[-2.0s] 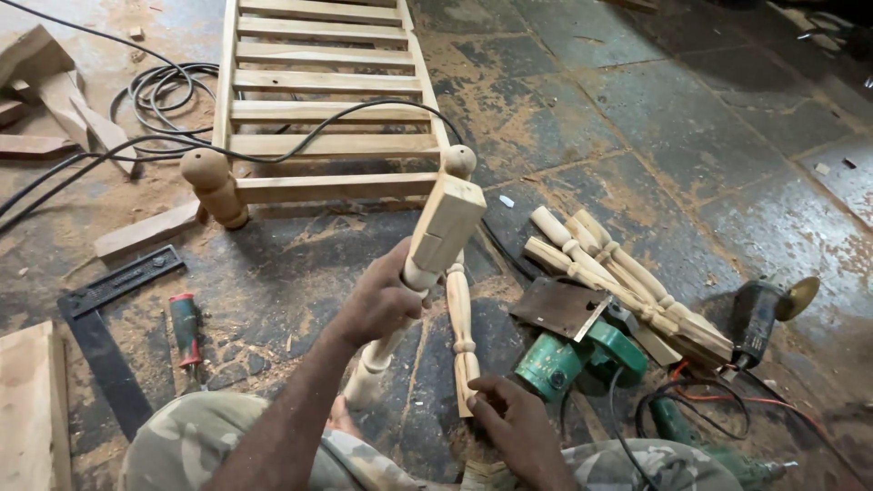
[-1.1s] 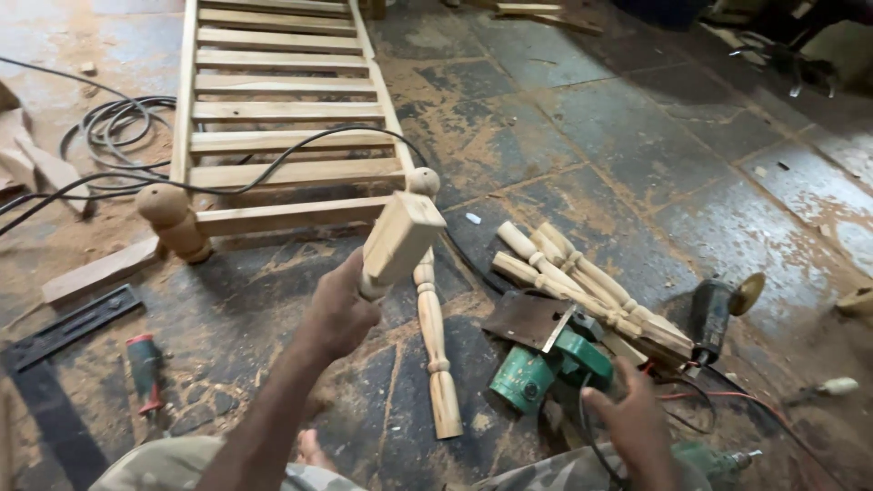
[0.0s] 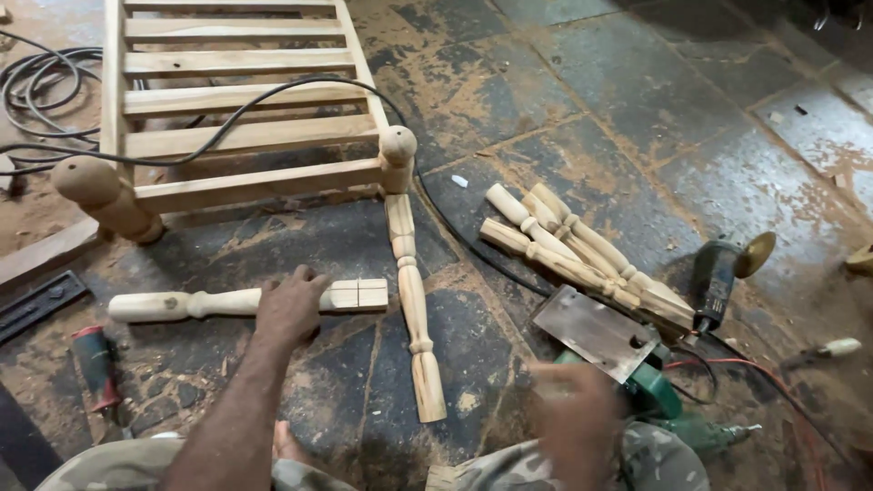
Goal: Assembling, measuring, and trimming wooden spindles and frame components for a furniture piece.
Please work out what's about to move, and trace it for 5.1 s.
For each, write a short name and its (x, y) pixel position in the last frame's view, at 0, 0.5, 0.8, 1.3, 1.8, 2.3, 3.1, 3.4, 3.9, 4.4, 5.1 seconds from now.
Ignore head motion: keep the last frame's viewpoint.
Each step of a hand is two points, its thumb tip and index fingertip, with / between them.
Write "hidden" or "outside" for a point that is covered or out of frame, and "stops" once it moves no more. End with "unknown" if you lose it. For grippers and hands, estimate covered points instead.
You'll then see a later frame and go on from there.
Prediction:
pale turned wooden spindle with a knot: (250, 301) (372, 320) (431, 315) (436, 318) (414, 297) stops
tan turned wooden spindle: (413, 304) (472, 296) (493, 285) (369, 276) (357, 316) (332, 322) (322, 340) (310, 337) (299, 329) stops
green handheld circular saw: (607, 357) (607, 357) (607, 357) (607, 357) (607, 357) (605, 355) (581, 315) (513, 374) (477, 370) (481, 367) (475, 363)
left hand: (306, 313)/(329, 282) (381, 358)/(414, 343) (428, 323)/(442, 307) (387, 305)/(380, 265) (368, 323)/(383, 292) (382, 322)/(385, 303) (378, 331)/(379, 328) (379, 332)/(379, 329) (378, 335)/(378, 326) (377, 326)/(376, 319) (375, 328)/(377, 317)
right hand: (539, 375)/(549, 374) (474, 386)/(480, 373) (452, 399)/(478, 383) (437, 427)/(462, 390) (559, 358)/(568, 349) (658, 364)/(645, 370) (641, 289)/(630, 286) (580, 327)/(553, 338) (562, 332)/(532, 354) (562, 331)/(532, 352) (555, 328)/(527, 347)

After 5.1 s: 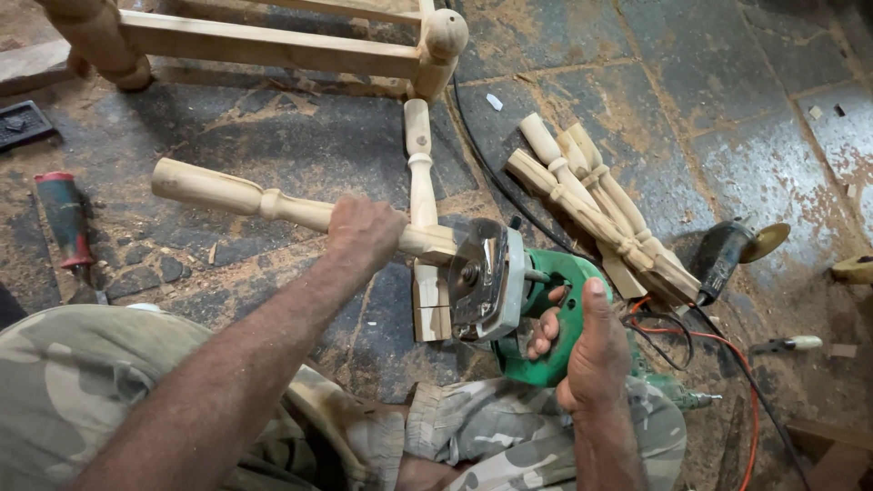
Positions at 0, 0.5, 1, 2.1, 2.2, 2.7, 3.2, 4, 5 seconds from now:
tan turned wooden spindle: (308, 213) (311, 213) (309, 212) (315, 213) (314, 213) (316, 214) (318, 214) (319, 209) (216, 167)
green handheld circular saw: (521, 297) (519, 295) (514, 293) (509, 289) (508, 286) (503, 279) (506, 271) (507, 241) (718, 336)
left hand: (385, 242)/(389, 233) (383, 244)/(383, 234) (382, 246)/(384, 236) (383, 252)/(383, 239) (383, 253)/(382, 239) (382, 251)/(382, 238) (383, 248)/(381, 234) (383, 245)/(380, 232) (407, 217)/(428, 186)
right hand: (601, 284)/(559, 297) (602, 283)/(558, 297) (598, 281)/(556, 295) (594, 273)/(556, 290) (594, 271)/(556, 288) (590, 264)/(553, 280) (590, 255)/(555, 273) (584, 226)/(550, 239) (747, 398)/(732, 402)

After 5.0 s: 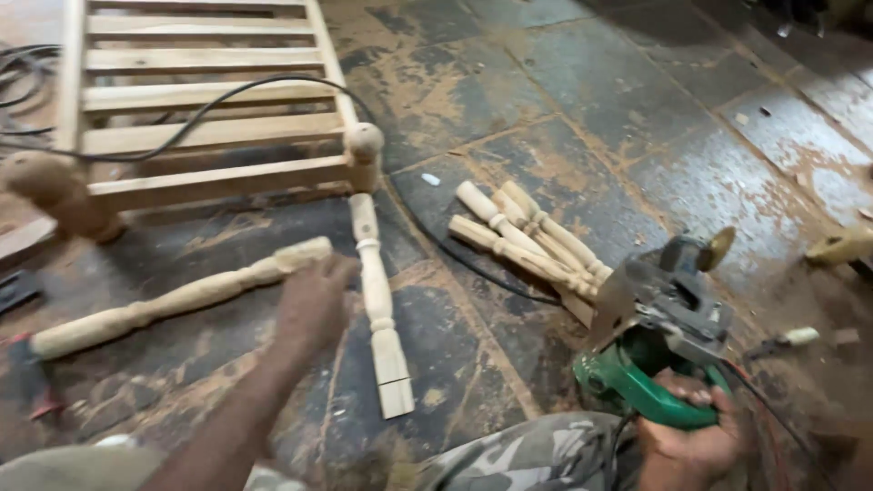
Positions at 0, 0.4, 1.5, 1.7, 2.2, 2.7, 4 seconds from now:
turned wooden spindle with dark streaks: (539, 265) (545, 276) (269, 320) (270, 306) (266, 294) stops
green handheld circular saw: (655, 338) (746, 414) (506, 358) (477, 365) (455, 361) (452, 352) (452, 344)
left hand: (340, 296)/(354, 264) (539, 286)/(560, 264) (342, 329)/(344, 321) (343, 312)/(345, 314) (341, 310)/(339, 305) stops
right hand: (719, 393)/(709, 400) outside/(788, 488) (551, 371)/(543, 350) (525, 360)/(506, 356) (520, 343)/(492, 356) (512, 334)/(487, 349) (508, 328)/(487, 342)

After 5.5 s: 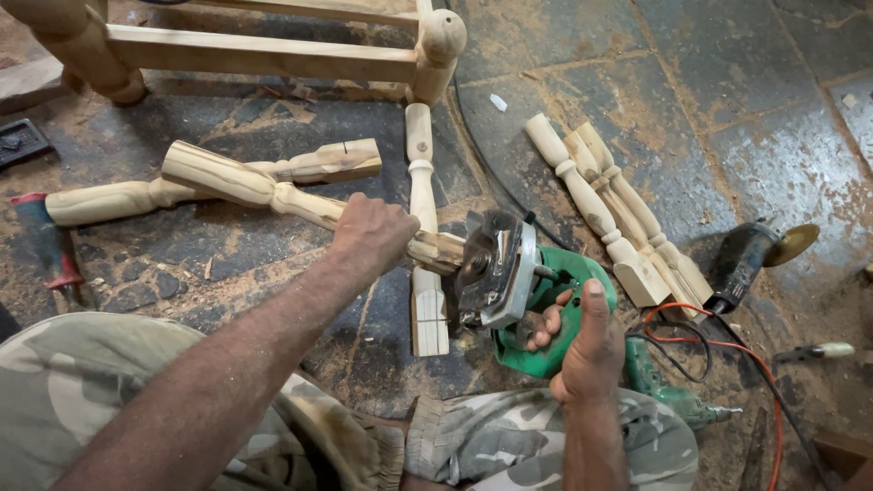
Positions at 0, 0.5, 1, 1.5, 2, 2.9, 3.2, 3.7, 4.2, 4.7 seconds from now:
turned wooden spindle with dark streaks: (315, 207) (320, 208) (318, 207) (252, 205) (148, 229) stops
whitish turned wooden spindle: (595, 210) (595, 210) (595, 210) (595, 210) (595, 210) (416, 175) (322, 207) (307, 195) (307, 186) (303, 185)
green handheld circular saw: (527, 289) (527, 280) (527, 256) (640, 247) (833, 400) (759, 360) (681, 317) (507, 314) (497, 297) (496, 292)
left hand: (393, 248)/(392, 237) (394, 247)/(394, 236) (394, 244)/(393, 238) (340, 214)/(342, 211) (504, 251)/(521, 239) (464, 222)/(487, 194) (370, 236)/(388, 213) (372, 219)/(382, 218) (375, 213)/(380, 215) (370, 219)/(377, 215)
right hand: (598, 285)/(566, 298) (598, 274)/(563, 283) (595, 246)/(561, 254) (734, 275)/(684, 267) outside/(863, 463) (830, 447)/(802, 434) (787, 352)/(725, 334) (596, 311)/(547, 313) (583, 300)/(541, 308) (578, 295)/(535, 298)

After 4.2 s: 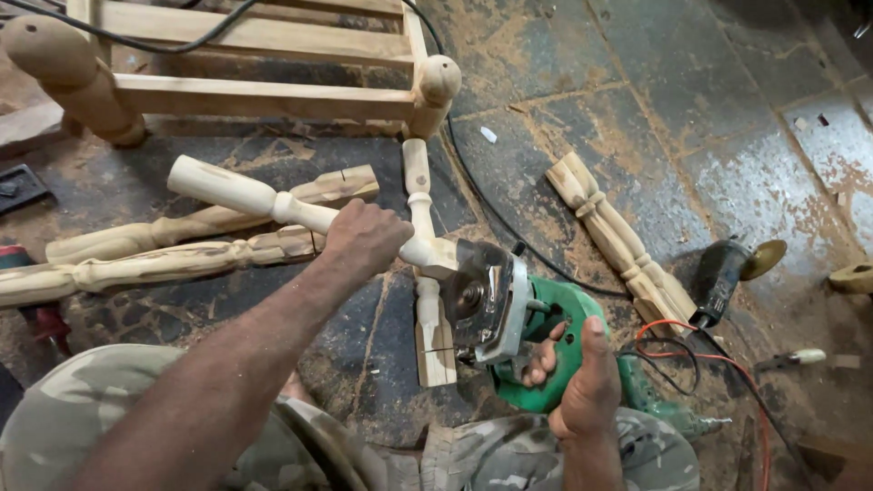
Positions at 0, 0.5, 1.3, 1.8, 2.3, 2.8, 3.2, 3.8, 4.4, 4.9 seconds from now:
whitish turned wooden spindle: (322, 220) (319, 218) (315, 218) (314, 220) (311, 220) (314, 220) (314, 220) (315, 220) (316, 222) (288, 203)
green handheld circular saw: (518, 322) (518, 317) (518, 312) (517, 308) (516, 302) (515, 294) (518, 289) (519, 279) (517, 257) (578, 231)
left hand: (390, 244)/(395, 245) (385, 250)/(392, 245) (386, 247)/(392, 245) (385, 247)/(390, 245) (383, 245)/(389, 245) (380, 249)/(390, 245) (380, 249)/(389, 245) (377, 250)/(387, 245) (379, 251)/(387, 247) (357, 241)/(370, 224)
right hand: (602, 322)/(560, 330) (599, 318)/(555, 321) (594, 313)/(552, 318) (592, 307)/(554, 317) (590, 300)/(551, 310) (590, 291)/(553, 303) (591, 283)/(554, 295) (590, 270)/(552, 283) (585, 244)/(549, 253) (625, 241)/(614, 243)

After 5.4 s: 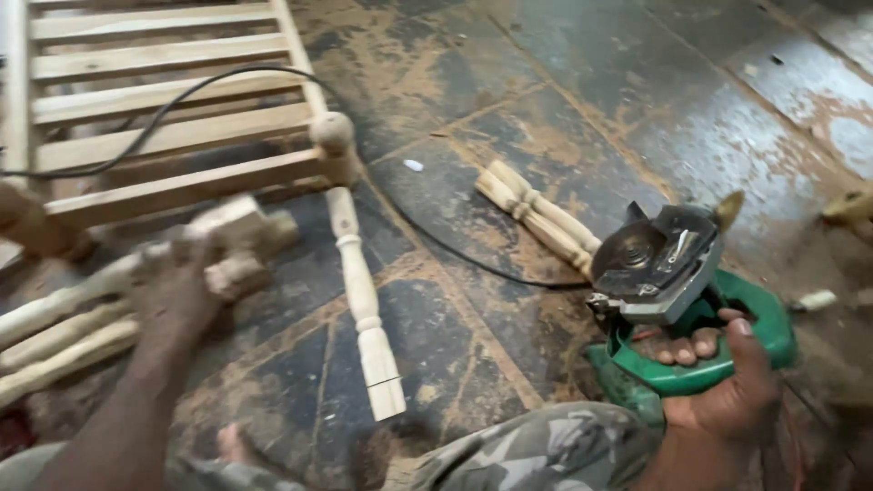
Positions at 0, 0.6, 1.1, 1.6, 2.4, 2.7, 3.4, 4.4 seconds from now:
turned wooden spindle with brown grain: (557, 239) (588, 249) (513, 226) (235, 331) (195, 306) stops
green handheld circular saw: (682, 293) (843, 418) (807, 386) (575, 317) (433, 366) (429, 360) (423, 356) (423, 351)
left hand: (220, 297)/(216, 237) (566, 274)/(588, 259) (512, 259)/(525, 242) (292, 332)/(303, 319) stops
right hand: (741, 328)/(726, 321) outside (869, 447)/(854, 441) (637, 325)/(621, 312) (496, 347)/(467, 362) (491, 344)/(467, 359) (481, 338)/(458, 351) (477, 332)/(456, 347)

